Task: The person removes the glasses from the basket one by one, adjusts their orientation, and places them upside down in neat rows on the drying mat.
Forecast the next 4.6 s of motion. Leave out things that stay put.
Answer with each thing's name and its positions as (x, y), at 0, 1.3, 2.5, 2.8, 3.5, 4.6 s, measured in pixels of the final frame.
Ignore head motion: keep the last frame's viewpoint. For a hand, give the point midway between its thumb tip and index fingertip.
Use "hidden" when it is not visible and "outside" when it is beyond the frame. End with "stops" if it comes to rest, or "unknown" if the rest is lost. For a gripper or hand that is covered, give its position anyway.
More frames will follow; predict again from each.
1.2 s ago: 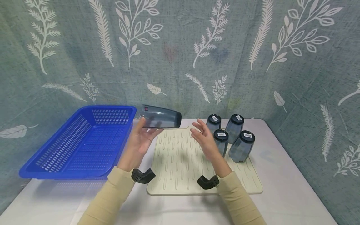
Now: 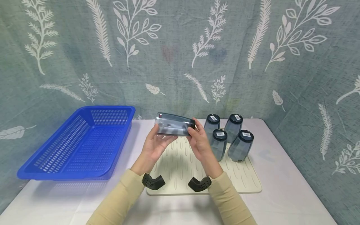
translucent blue-gray drinking glass: (175, 124) (176, 122) (183, 132) (187, 136) (188, 141) (187, 144)
left hand: (154, 120) (136, 115) (111, 109) (110, 113) (108, 120) (104, 124)
right hand: (183, 122) (185, 118) (178, 120) (179, 124) (178, 130) (176, 133)

